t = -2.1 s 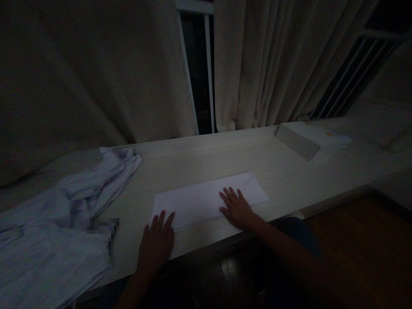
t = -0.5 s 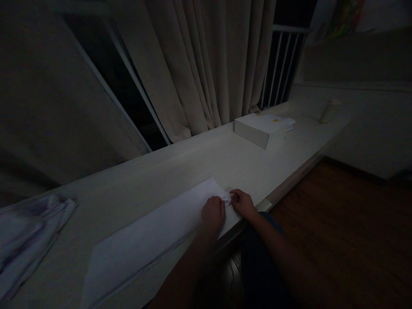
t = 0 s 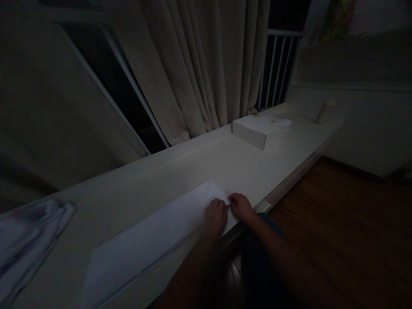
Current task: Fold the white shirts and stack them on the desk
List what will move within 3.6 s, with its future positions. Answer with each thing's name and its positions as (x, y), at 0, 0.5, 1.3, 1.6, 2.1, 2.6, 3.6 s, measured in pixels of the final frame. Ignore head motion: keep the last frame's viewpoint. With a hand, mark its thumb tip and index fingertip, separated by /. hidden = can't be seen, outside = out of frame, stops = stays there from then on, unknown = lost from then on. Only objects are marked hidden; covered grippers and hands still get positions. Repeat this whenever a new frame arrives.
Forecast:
left hand: (227, 206)/(225, 207) (224, 211)/(224, 207) (205, 224)/(205, 208) (207, 223)/(205, 207) (198, 212)/(196, 203) (178, 220)/(168, 208) (177, 219)/(167, 208)
right hand: (233, 205)/(229, 201) (233, 204)/(228, 200) (198, 221)/(195, 208) (196, 213)/(197, 199) (206, 203)/(208, 189) (203, 203)/(206, 190) (204, 192)/(205, 181)

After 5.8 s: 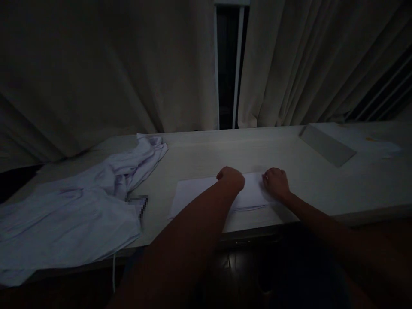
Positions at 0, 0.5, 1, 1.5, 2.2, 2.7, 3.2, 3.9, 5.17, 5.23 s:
folded white shirt: (235, 196) (235, 196) (235, 196) (235, 196) (235, 196) (226, 194) (225, 193) (230, 190) (199, 215) (197, 217)
left hand: (242, 181)/(232, 183) (210, 187)/(207, 187) (211, 184)/(210, 182) (209, 185)/(203, 176) (202, 189)/(196, 178) (225, 201)/(221, 187) (229, 197)/(225, 185) (225, 183)/(224, 178) (180, 196)/(192, 196) (176, 198)/(190, 199)

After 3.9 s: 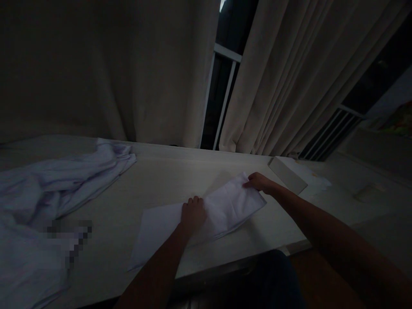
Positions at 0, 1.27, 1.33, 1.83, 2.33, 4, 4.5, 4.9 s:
folded white shirt: (209, 216) (162, 260) (158, 263) (182, 236) (188, 232) (189, 227) (185, 227) (189, 226)
left hand: (203, 208)/(203, 201) (149, 223)/(165, 224) (142, 226)/(161, 227) (166, 228)/(168, 227) (166, 225)/(168, 229) (165, 214)/(163, 223) (162, 212)/(160, 226) (182, 215)/(174, 205)
right hand: (244, 186)/(249, 186) (143, 231)/(154, 224) (140, 230)/(156, 226) (221, 241)/(216, 219) (224, 235)/(217, 221) (208, 205)/(210, 199) unknown

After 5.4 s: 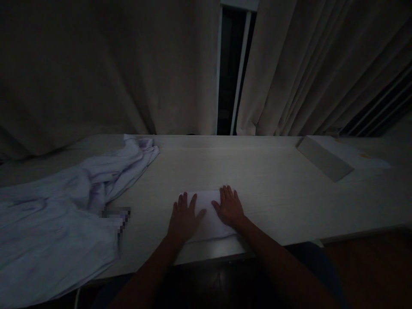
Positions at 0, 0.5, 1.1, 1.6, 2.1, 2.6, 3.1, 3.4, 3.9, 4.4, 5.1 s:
folded white shirt: (207, 216) (207, 216) (213, 213) (213, 214) (211, 213) (207, 216) (207, 216) (207, 216) (207, 216) (207, 216) (221, 207)
right hand: (214, 201)/(222, 188) (208, 222)/(212, 201) (231, 193)/(229, 190) (222, 187)/(232, 193) (227, 191)/(230, 186) (218, 210)/(226, 195) (215, 205)/(225, 190) unknown

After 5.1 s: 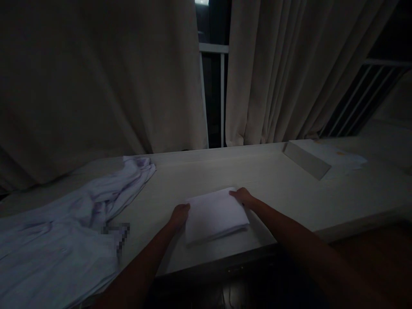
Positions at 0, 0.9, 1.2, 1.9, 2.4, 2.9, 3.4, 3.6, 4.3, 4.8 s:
left hand: (190, 203)/(190, 209) (211, 226)/(204, 207) (211, 226)/(204, 208) (215, 212)/(207, 199) (213, 210)/(207, 200) (206, 235)/(208, 219) (200, 240)/(210, 230) (194, 242)/(203, 237) (213, 224)/(206, 206) (214, 227)/(206, 207)
right hand: (230, 192)/(233, 194) (213, 219)/(216, 202) (211, 219)/(216, 202) (217, 203)/(222, 192) (232, 193)/(232, 188) (240, 222)/(241, 214) (243, 223)/(239, 212) (242, 224)/(239, 222) (216, 209)/(222, 195) (213, 206)/(220, 192)

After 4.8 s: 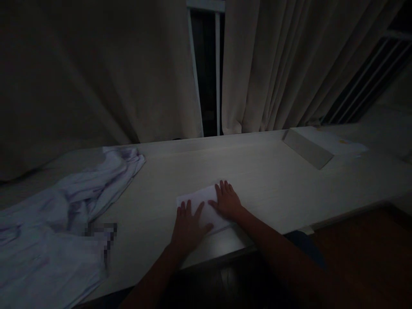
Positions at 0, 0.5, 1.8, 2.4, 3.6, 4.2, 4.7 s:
left hand: (211, 224)/(203, 203) (175, 207)/(176, 198) unknown
right hand: (210, 202)/(217, 186) (224, 187)/(229, 175) (241, 221)/(241, 209) (207, 257)/(205, 236) (235, 234)/(234, 217) (220, 208)/(224, 191) (234, 227)/(228, 215)

